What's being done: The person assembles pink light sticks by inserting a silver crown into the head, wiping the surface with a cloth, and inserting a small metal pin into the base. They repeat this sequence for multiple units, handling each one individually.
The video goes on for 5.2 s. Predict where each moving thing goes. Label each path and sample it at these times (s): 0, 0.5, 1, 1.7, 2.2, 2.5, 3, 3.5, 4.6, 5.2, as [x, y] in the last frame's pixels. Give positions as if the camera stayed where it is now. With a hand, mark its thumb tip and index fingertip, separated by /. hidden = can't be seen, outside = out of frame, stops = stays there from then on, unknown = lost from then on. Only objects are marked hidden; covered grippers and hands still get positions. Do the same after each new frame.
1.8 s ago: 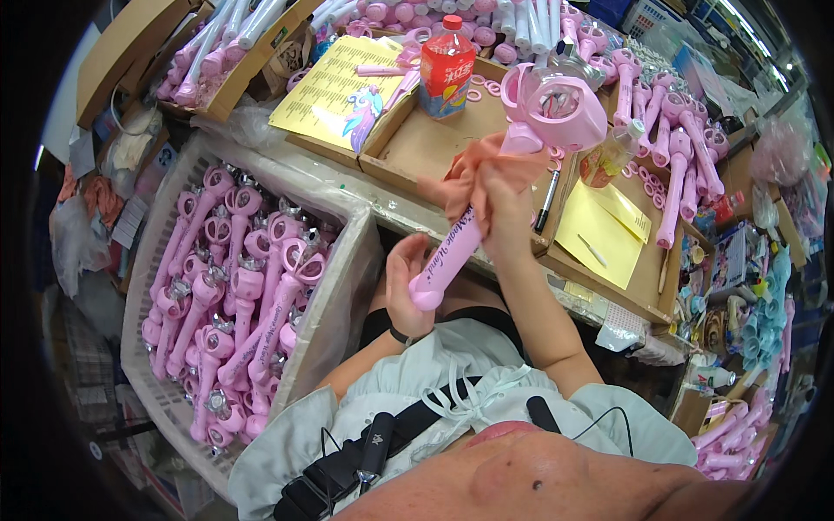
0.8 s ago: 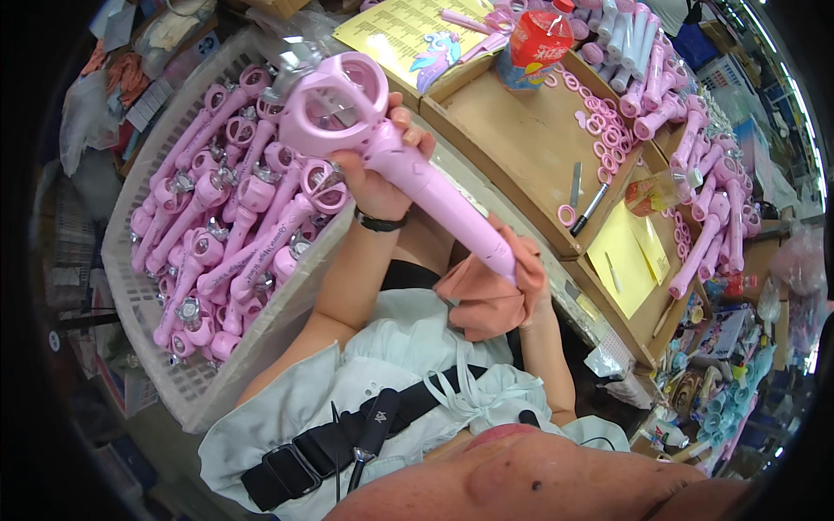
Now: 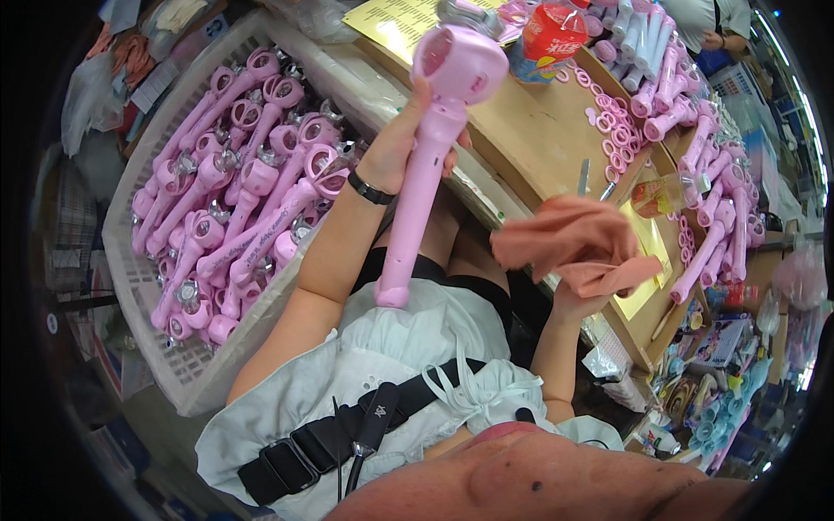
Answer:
pink light stick with silver crown: [437, 137] [489, 212] [504, 224] [504, 223] [500, 226] [497, 225] [410, 159] [445, 167] [519, 199] [590, 275]
orange cloth: [576, 245] [561, 188] [565, 200] [567, 220] [536, 250] [544, 251] [578, 155] stops
small red lighter: hidden hidden hidden hidden hidden hidden hidden hidden [770, 346] [517, 348]
left hand: [409, 83]/[461, 118] [513, 212]/[511, 183] [519, 248]/[501, 194] [513, 253]/[505, 196] [513, 256]/[493, 193] [507, 246]/[496, 190] [397, 122]/[424, 120] [434, 159]/[461, 163] [514, 233]/[523, 205] [576, 300]/[589, 271]
right hand: [616, 255]/[604, 231] [569, 175]/[558, 160] [568, 174]/[550, 154] [586, 194]/[564, 166] [527, 223]/[536, 196] [555, 211]/[536, 177] [607, 194]/[628, 180] [747, 351]/[749, 350] [774, 361]/[773, 360] [515, 349]/[514, 335]

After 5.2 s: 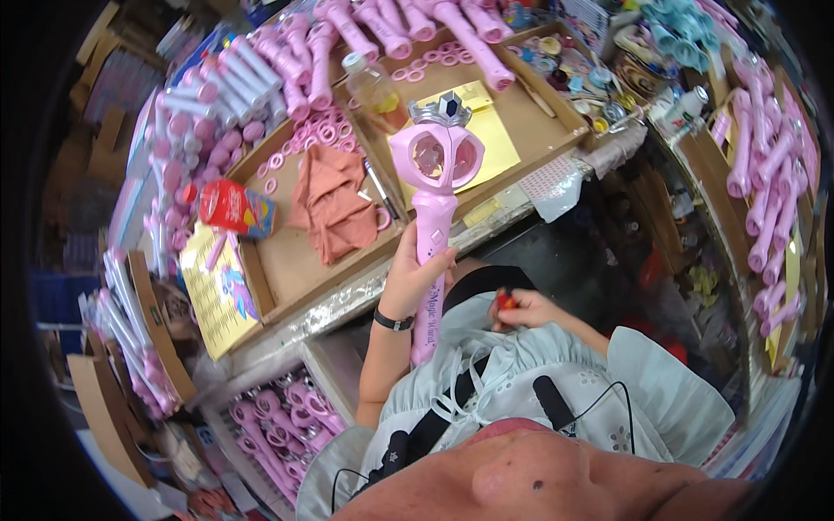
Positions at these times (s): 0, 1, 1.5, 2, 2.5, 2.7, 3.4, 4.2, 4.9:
pink light stick with silver crown: [433, 224] [457, 220] [457, 222] [458, 227] [424, 238] [390, 262] [379, 268] [376, 261] [388, 272]
small red lighter: [504, 301] [531, 192] [520, 191] [585, 151] [618, 63] outside hidden hidden hidden
left hand: [451, 251]/[434, 218] [482, 245]/[454, 214] [482, 246]/[454, 214] [478, 253]/[462, 223] [444, 263]/[426, 232] [414, 287]/[390, 259] [407, 286]/[385, 262] [410, 296]/[339, 286] [380, 303]/[366, 287]
right hand: [502, 306]/[492, 299] [518, 193]/[518, 181] [512, 192]/[516, 176] [590, 142]/[576, 134] [610, 69]/[620, 50] outside outside [380, 283]/[371, 260] [394, 288]/[389, 275]

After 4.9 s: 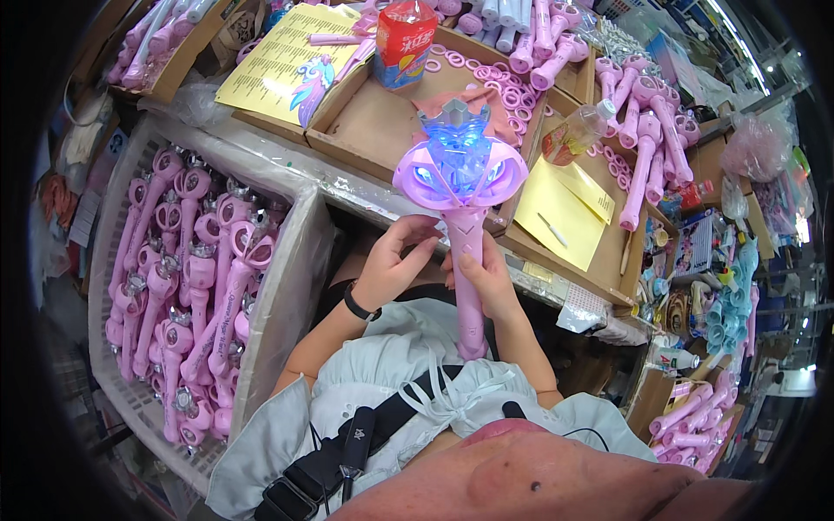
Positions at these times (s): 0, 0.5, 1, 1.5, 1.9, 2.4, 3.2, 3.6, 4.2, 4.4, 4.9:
pink light stick with silver crown: [465, 234] [458, 243] [453, 242] [445, 259] [443, 264] [447, 266] [436, 260] [403, 198] [402, 219] [408, 216] [398, 199]
left hand: [430, 245]/[433, 221] [435, 248]/[439, 224] [428, 252]/[440, 213] [384, 246]/[429, 193] [394, 271]/[439, 213] [402, 279]/[448, 227] [387, 247]/[440, 214] [327, 168]/[372, 141] [358, 164]/[329, 131] [346, 167]/[346, 132] [363, 164]/[322, 141]
right hand: [463, 252]/[454, 234] [444, 265]/[448, 240] [440, 272]/[444, 241] [432, 297]/[444, 253] [434, 304]/[441, 267] [437, 303]/[441, 264] [434, 297]/[434, 260] [435, 316]/[435, 284] [444, 338]/[432, 308] [454, 342]/[427, 311] [450, 293]/[462, 255]

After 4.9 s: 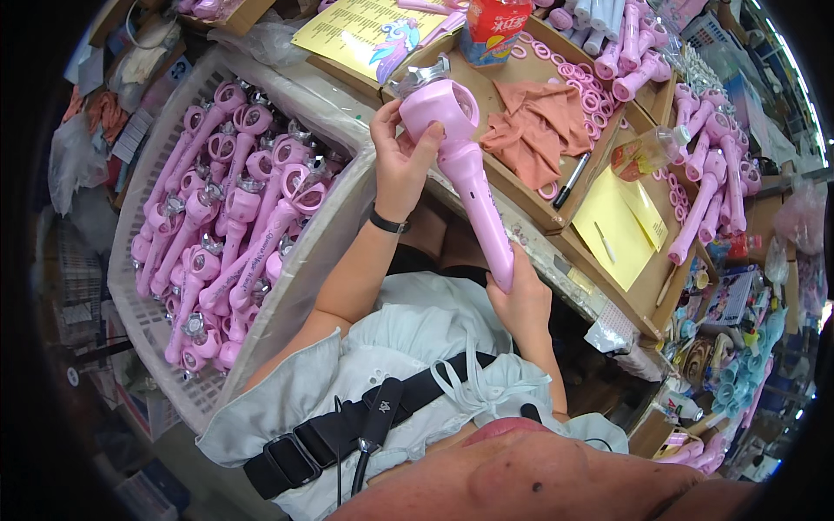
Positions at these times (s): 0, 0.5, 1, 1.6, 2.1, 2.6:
pink light stick with silver crown: [464, 173] [456, 179] [425, 200] [424, 195] [428, 200] [420, 203]
left hand: [438, 130]/[399, 100] [416, 149]/[406, 114] [374, 160]/[428, 150] [343, 175]/[415, 147] [350, 173]/[420, 148] [345, 178]/[421, 152]
right hand: [492, 280]/[513, 244] [476, 296]/[493, 253] [649, 217]/[658, 207] [656, 224]/[658, 221] stops

